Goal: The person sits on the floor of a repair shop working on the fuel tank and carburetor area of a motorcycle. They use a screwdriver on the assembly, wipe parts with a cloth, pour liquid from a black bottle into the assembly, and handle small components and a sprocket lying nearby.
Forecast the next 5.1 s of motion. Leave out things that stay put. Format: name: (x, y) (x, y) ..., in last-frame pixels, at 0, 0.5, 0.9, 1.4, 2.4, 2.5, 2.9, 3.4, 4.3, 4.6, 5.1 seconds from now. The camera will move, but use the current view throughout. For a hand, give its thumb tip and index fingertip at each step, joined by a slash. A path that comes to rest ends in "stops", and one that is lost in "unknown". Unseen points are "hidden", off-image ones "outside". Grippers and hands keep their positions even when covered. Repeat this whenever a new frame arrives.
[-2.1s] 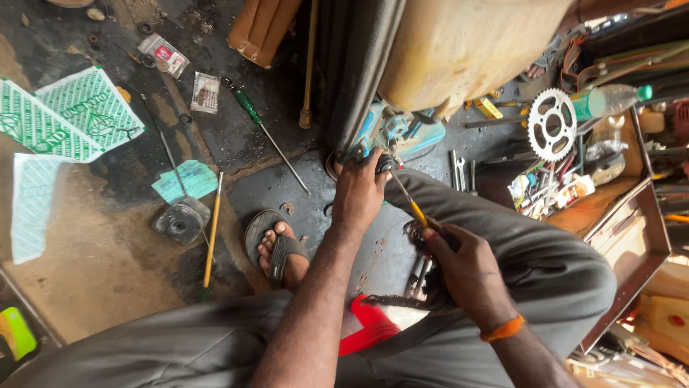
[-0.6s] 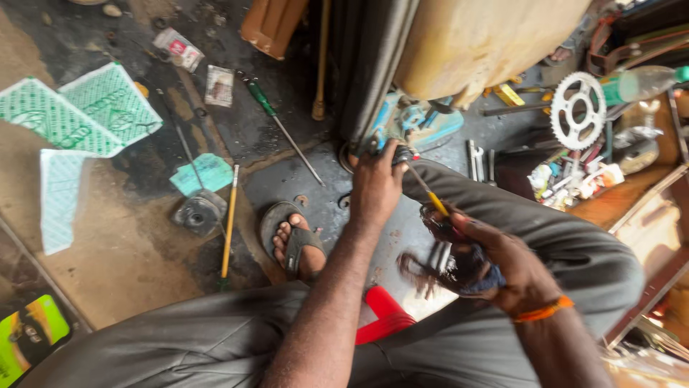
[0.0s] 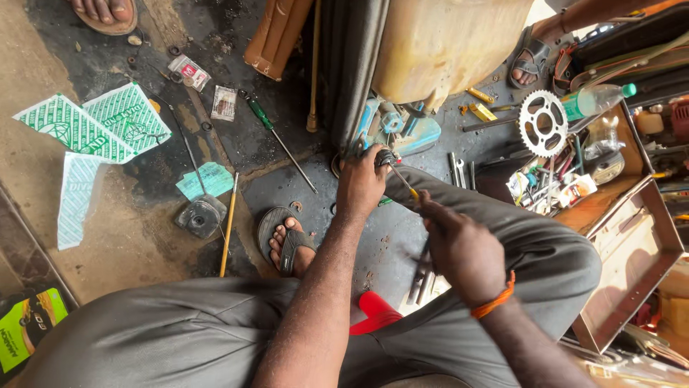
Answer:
dark multicoloured rag: (431, 239) (426, 262) (433, 244) (423, 230) (417, 232) (416, 233) (430, 251) (424, 245) (442, 256) (428, 248) (429, 256)
right hand: (427, 222)/(426, 203) (441, 210)/(434, 212) (437, 218)/(435, 215) (420, 224)/(428, 211) (421, 227)/(423, 211) (419, 226)/(421, 210) (435, 211)/(422, 214) (426, 225)/(429, 212) (438, 220)/(424, 226) (431, 228)/(432, 216) (434, 218)/(424, 214)

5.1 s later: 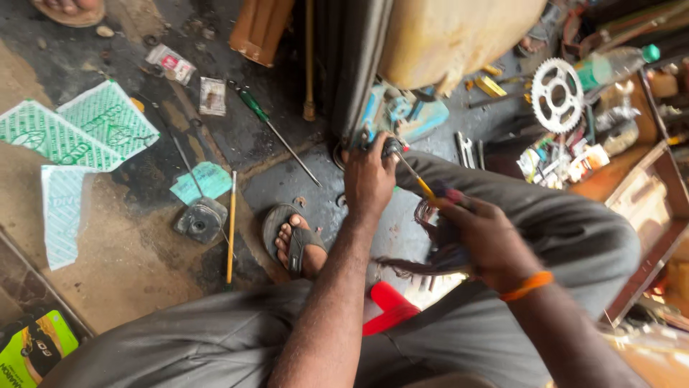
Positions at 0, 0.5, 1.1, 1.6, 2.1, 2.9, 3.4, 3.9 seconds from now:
dark multicoloured rag: (444, 246) (432, 220) (432, 224) (441, 240) stops
right hand: (448, 206)/(436, 202) (430, 216)/(442, 204) (433, 221)/(438, 205) (442, 207)/(437, 204) (443, 213)/(435, 213) (442, 218)/(447, 210) (443, 208)/(444, 207) (440, 205)/(432, 210)

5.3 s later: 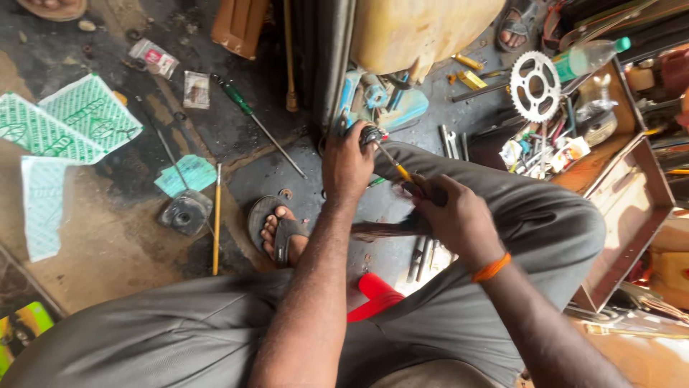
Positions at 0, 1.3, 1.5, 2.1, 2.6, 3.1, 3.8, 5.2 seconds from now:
yellow-handled screwdriver: (404, 174) (408, 200) (406, 205) (400, 198) (404, 179) (400, 177) stops
dark multicoloured rag: (415, 219) (421, 241) (420, 244) (411, 234) (420, 217) (416, 217) (403, 225) (419, 217)
left hand: (374, 144)/(365, 122) (350, 131)/(353, 154) (351, 106)/(342, 128) (345, 145)/(334, 159) (369, 143)/(355, 115) (373, 143)/(363, 120) (377, 144)/(368, 123) (373, 144)/(369, 124)
right hand: (416, 199)/(422, 185) (425, 223)/(416, 222) (419, 227)/(412, 228) (411, 226)/(406, 218) (418, 210)/(423, 196) (415, 202)/(415, 192) (407, 199)/(412, 193) (421, 189)/(410, 192)

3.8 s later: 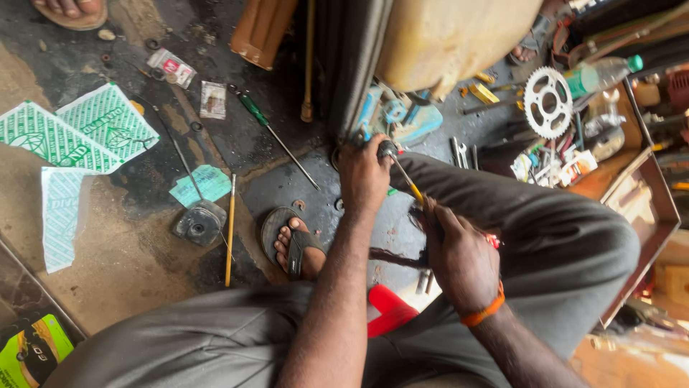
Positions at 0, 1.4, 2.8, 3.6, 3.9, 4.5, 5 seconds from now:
dark multicoloured rag: (422, 242) (437, 233) (429, 221) (440, 231) (427, 227) (418, 232) (432, 233)
right hand: (427, 217)/(431, 210) (439, 206)/(428, 209) (434, 224)/(435, 203) (443, 204)/(427, 207) (432, 210)/(430, 205) (427, 217)/(429, 201) (435, 211)/(428, 207)

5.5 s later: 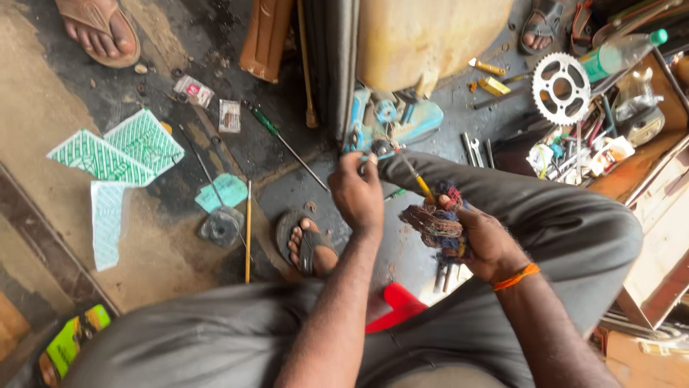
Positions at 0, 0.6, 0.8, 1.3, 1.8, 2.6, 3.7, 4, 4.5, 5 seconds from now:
yellow-handled screwdriver: (424, 188) (419, 218) (413, 215) (415, 211) (424, 199) (417, 185) (412, 180) stops
dark multicoloured rag: (439, 227) (429, 251) (419, 250) (422, 245) (434, 233) (427, 218) (427, 229) (420, 223) (441, 233) (437, 228)
left hand: (372, 156)/(359, 156) (361, 132)/(351, 149) (354, 138)/(356, 154) (352, 145)/(355, 161) (360, 158)/(361, 173) (392, 154)/(378, 131) (395, 153)/(386, 136) stops
right hand: (449, 204)/(429, 205) (432, 235)/(425, 238) (427, 235)/(423, 238) (425, 244)/(425, 239) (435, 231)/(431, 221) (436, 223)/(434, 194) (425, 208)/(425, 185) (419, 202)/(426, 189) (429, 200)/(429, 192) (430, 199)/(428, 195)

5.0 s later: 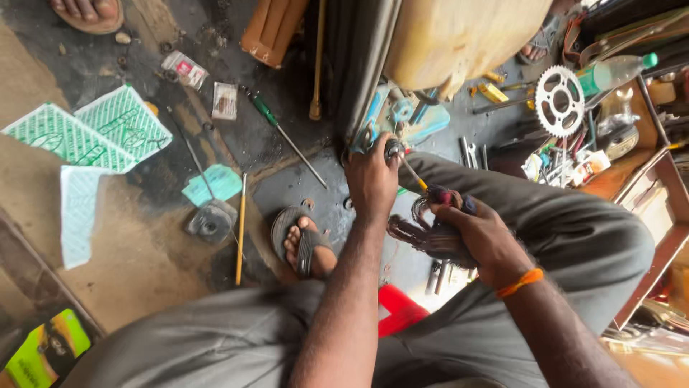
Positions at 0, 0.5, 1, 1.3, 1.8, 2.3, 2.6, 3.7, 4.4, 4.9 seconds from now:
yellow-handled screwdriver: (422, 184) (419, 181) (422, 183) (414, 182) (427, 223) (501, 198) (672, 244) hidden hidden hidden
dark multicoloured rag: (441, 232) (434, 223) (443, 233) (432, 224) (434, 256) (500, 252) (616, 269) (437, 235) stops
left hand: (401, 155)/(390, 133) (400, 155)/(391, 135) (401, 157)/(391, 139) (393, 150)/(378, 129) (372, 125)/(368, 151) (345, 138)/(358, 154) (352, 148)/(353, 167) (364, 156)/(374, 154) (379, 154)/(382, 153) (378, 150)/(384, 162)
right hand: (441, 203)/(437, 198) (418, 213)/(440, 204) (449, 201)/(440, 209) (438, 199)/(424, 202) (439, 235)/(429, 240) (524, 249)/(515, 235) (651, 226)/(657, 212) (414, 159)/(401, 145) (418, 141)/(414, 139) (424, 141)/(421, 140)

